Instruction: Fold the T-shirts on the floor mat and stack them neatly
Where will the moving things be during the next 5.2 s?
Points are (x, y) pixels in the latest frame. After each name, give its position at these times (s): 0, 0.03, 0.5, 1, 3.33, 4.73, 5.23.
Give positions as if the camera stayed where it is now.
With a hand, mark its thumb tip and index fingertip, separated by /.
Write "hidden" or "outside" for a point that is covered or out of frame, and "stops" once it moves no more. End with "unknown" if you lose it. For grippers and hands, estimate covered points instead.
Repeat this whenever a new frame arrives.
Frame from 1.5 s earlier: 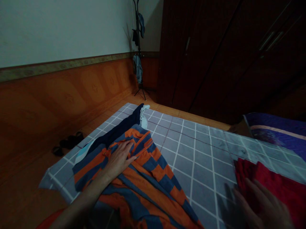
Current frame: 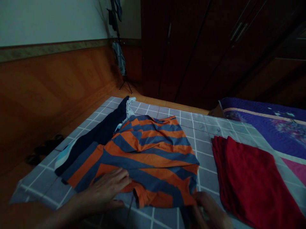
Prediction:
orange and blue striped T-shirt: (146, 159) (148, 159) (140, 152) (145, 161) (179, 165) (162, 160) (162, 151)
left hand: (124, 201)/(132, 186) (123, 199)/(131, 184) (134, 182)/(134, 187) (166, 158)/(170, 162) (129, 99)/(130, 103) (117, 174)/(120, 173) (147, 110)/(148, 107)
right hand: (199, 195)/(195, 194) (199, 195)/(195, 194) (147, 209)/(142, 196) (134, 207)/(133, 182) (250, 138)/(254, 148) unknown

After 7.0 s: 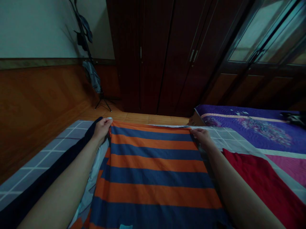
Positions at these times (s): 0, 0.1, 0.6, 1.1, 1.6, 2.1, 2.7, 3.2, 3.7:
orange and blue striped T-shirt: (155, 181) (155, 182) (151, 183) (148, 181) (152, 183) (157, 186) (157, 186) (153, 190) (153, 192)
navy T-shirt with light blue trim: (45, 181) (45, 181) (45, 181) (45, 181) (45, 181) (45, 181) (45, 181) outside outside
pale blue T-shirt: (96, 169) (96, 169) (96, 169) (96, 169) (96, 169) (96, 169) (96, 169) (73, 156) (64, 156)
right hand: (190, 131)/(191, 134) (188, 133)/(190, 136) (186, 135)/(187, 139) (181, 136)/(182, 137) (197, 131)/(196, 133) (193, 131)/(195, 134) (182, 132)/(181, 133) (175, 135)/(179, 128) (175, 134)/(178, 129)

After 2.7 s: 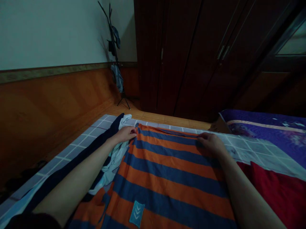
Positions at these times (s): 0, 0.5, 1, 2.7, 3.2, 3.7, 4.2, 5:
orange and blue striped T-shirt: (167, 184) (163, 187) (163, 190) (166, 197) (161, 194) (159, 189) (156, 185) (154, 189)
navy T-shirt with light blue trim: (72, 169) (55, 204) (32, 213) stops
pale blue T-shirt: (114, 162) (103, 141) (97, 140) stops
left hand: (135, 134)/(135, 133) (99, 146)/(103, 147) (116, 182)/(112, 187) outside outside unknown
right hand: (199, 137)/(199, 137) (192, 138)/(196, 132) (191, 138)/(195, 133) (191, 140)/(195, 135) outside outside outside outside

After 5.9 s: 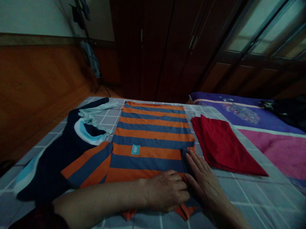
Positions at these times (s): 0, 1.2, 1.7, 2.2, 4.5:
orange and blue striped T-shirt: (152, 146) (153, 149) (155, 148) (157, 149) (169, 151)
left hand: (185, 203)/(184, 199) (98, 162)/(95, 164) (109, 178)/(116, 175) (128, 167)/(135, 151) (119, 145)/(123, 148)
right hand: (185, 172)/(184, 155) outside/(103, 193) outside/(104, 200) outside/(101, 204) (217, 165)/(210, 168)

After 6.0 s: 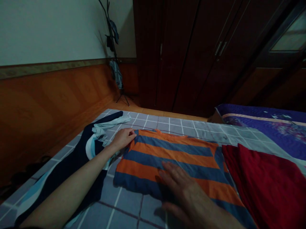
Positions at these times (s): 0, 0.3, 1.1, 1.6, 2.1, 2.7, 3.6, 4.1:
orange and blue striped T-shirt: (175, 165) (172, 171) (170, 162) (171, 165) (171, 165) (165, 169) (162, 168) (161, 163)
left hand: (136, 134)/(134, 138) (136, 140)/(129, 144) (140, 140)/(143, 137) (150, 154)/(151, 138) (152, 165)/(157, 149) (152, 169)/(158, 152) stops
right hand: (168, 199)/(162, 172) (133, 216)/(126, 194) (114, 211)/(112, 199) (117, 210)/(117, 198) (135, 187)/(138, 184) (210, 147)/(219, 151) (225, 152)/(225, 155) (230, 191)/(229, 195)

